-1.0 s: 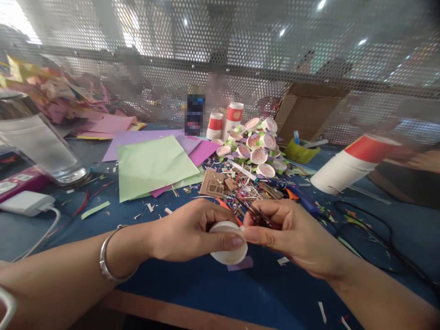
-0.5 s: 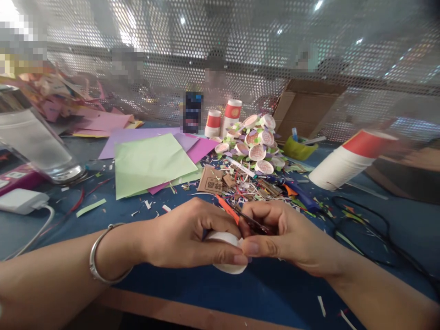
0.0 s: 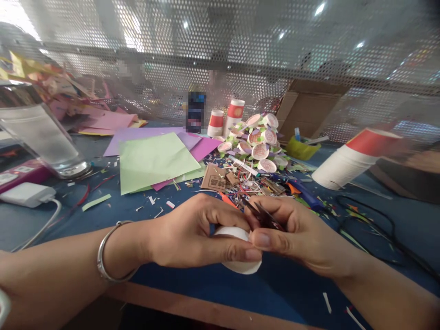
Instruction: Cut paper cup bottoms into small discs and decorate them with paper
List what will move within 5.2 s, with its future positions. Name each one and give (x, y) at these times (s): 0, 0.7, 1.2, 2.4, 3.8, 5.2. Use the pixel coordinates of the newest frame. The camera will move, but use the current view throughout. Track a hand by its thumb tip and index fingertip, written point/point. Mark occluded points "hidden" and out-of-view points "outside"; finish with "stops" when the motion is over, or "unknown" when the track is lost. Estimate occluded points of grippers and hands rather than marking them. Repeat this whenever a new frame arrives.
white paper cup bottom: (239, 251) (229, 238) (224, 211) (230, 203) (235, 210) (232, 213)
small dark metal snips: (264, 216) (249, 207) (249, 199) (254, 196) (256, 201) (254, 201)
left hand: (263, 264)/(246, 266) (263, 244)/(229, 247) (251, 198)/(227, 218) (247, 202)/(237, 212) (248, 210)/(244, 220) (249, 215)/(237, 223)
right hand: (249, 237)/(260, 239) (245, 219)/(244, 228) (250, 201)/(251, 221) (242, 208)/(241, 196) (251, 209)/(246, 209) (253, 209)/(248, 214)

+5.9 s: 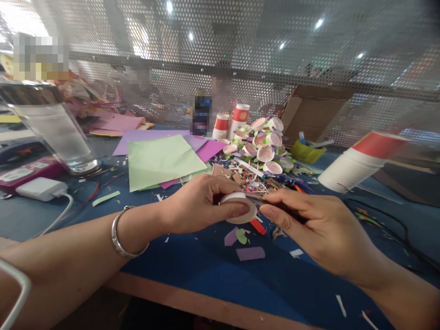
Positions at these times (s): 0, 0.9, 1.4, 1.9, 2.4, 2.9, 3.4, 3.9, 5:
white paper cup bottom: (238, 208) (238, 204) (248, 200) (246, 198) (248, 202) (244, 218) (245, 213) (248, 208) (244, 202)
shallow white paper cup bottom: hidden hidden hidden hidden (208, 217) (207, 207) (224, 207) (222, 171) (242, 186)
small dark metal snips: (263, 199) (268, 197) (274, 194) (272, 193) (278, 194) (269, 204) (272, 200) stops
left hand: (253, 211)/(238, 218) (259, 209)/(243, 201) (267, 206)/(258, 202) (261, 200)/(255, 192) (254, 205)/(254, 191) (208, 198)/(200, 195) (224, 194)/(222, 194) (225, 161)/(219, 168) (249, 182)/(237, 183)
right hand: (261, 209)/(261, 220) (249, 204)/(251, 203) (253, 204)/(259, 206) (255, 202)/(257, 206) (256, 196)/(261, 196) (249, 207)/(260, 214) (251, 201)/(258, 205) (256, 199)/(264, 206) (257, 194)/(261, 203)

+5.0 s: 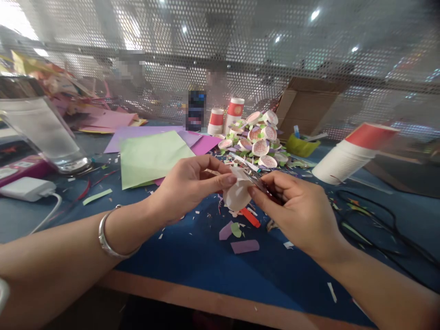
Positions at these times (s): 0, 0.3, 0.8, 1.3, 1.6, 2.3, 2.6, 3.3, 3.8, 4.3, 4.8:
white paper cup bottom: (238, 195) (240, 192) (239, 194) (240, 187) (242, 186) (244, 186) (240, 190) (218, 170) (226, 175) (228, 180) (230, 181)
small dark metal snips: (265, 190) (267, 189) (266, 188) (264, 176) (264, 172) (266, 169) (265, 172) (250, 183) (249, 185) (250, 186) (254, 185)
left hand: (241, 176)/(230, 177) (246, 186)/(230, 181) (251, 191)/(243, 166) (238, 174)/(234, 166) (236, 173)/(235, 171) (242, 185)/(240, 170) (243, 190)/(245, 179) (217, 174)/(218, 175) (213, 175)/(222, 180) (223, 184)/(231, 183) (236, 198)/(238, 182)
right hand: (250, 188)/(255, 196) (251, 187)/(255, 195) (250, 187)/(254, 194) (249, 180)/(248, 190) (252, 177)/(253, 191) (253, 176)/(262, 193) (248, 184)/(253, 191) (252, 185)/(248, 204) (249, 181)/(250, 209) (250, 181)/(257, 211) (254, 186)/(265, 211)

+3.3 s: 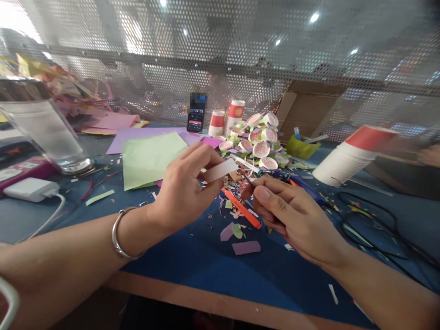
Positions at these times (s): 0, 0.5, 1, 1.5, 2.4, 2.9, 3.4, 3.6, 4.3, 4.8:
white paper cup bottom: (220, 171) (228, 177) (229, 181) (232, 183) (228, 179) (226, 183) (230, 183) stops
left hand: (218, 176)/(220, 176) (215, 177)/(224, 182) (225, 185)/(232, 185) (238, 200)/(239, 184) (223, 190)/(231, 185) (230, 199)/(229, 179) (229, 198)/(232, 180) (232, 197)/(228, 178) (236, 195)/(227, 176) (240, 194)/(227, 175)
right hand: (254, 186)/(250, 205) (251, 183)/(251, 210) (252, 183)/(258, 213) (256, 188)/(267, 213) (249, 194)/(265, 217) (247, 194)/(260, 216) (252, 192)/(270, 217) (252, 190)/(267, 217) (247, 195)/(258, 219) (246, 196)/(259, 219)

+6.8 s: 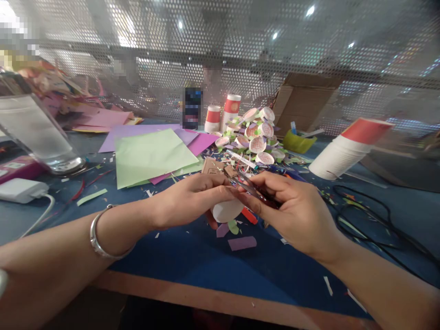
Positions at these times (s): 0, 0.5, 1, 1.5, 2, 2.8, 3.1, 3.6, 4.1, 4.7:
white paper cup bottom: (228, 209) (228, 208) (229, 205) (227, 190) (232, 196) (226, 191) (224, 190) (226, 194) (229, 197) (227, 197)
small dark metal snips: (254, 192) (262, 189) (261, 184) (253, 186) (252, 191) (251, 186) stops
left hand: (247, 192)/(245, 210) (234, 213)/(236, 210) (240, 210)/(239, 207) (241, 193)/(243, 193) (242, 202)/(245, 201) (239, 189)/(242, 190) (237, 190)/(238, 191) (241, 195)/(240, 196) (245, 204)/(242, 201) (241, 201)/(238, 202)
right hand: (235, 196)/(241, 197) (238, 196)/(245, 204) (239, 199)/(246, 201) (244, 194)/(250, 199) (246, 199)/(254, 208) (245, 195)/(239, 185) (247, 193)/(240, 191) (246, 193)/(241, 195) (247, 195)/(247, 202) (246, 195)/(246, 203)

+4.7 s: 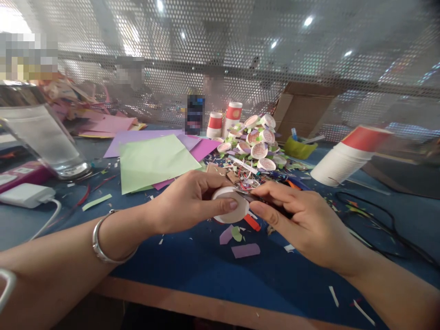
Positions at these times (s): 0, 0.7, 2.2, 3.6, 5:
white paper cup bottom: (230, 204) (232, 210) (218, 201) (234, 198) (225, 183)
small dark metal snips: (252, 195) (253, 198) (279, 181) (271, 191) (245, 197)
left hand: (245, 208)/(241, 209) (244, 212)/(239, 216) (231, 204)/(232, 206) (252, 232)/(258, 187) (235, 199)/(236, 161)
right hand: (250, 203)/(249, 210) (250, 204)/(250, 210) (261, 183)/(267, 188) (249, 196)/(251, 199) (242, 201)/(249, 222)

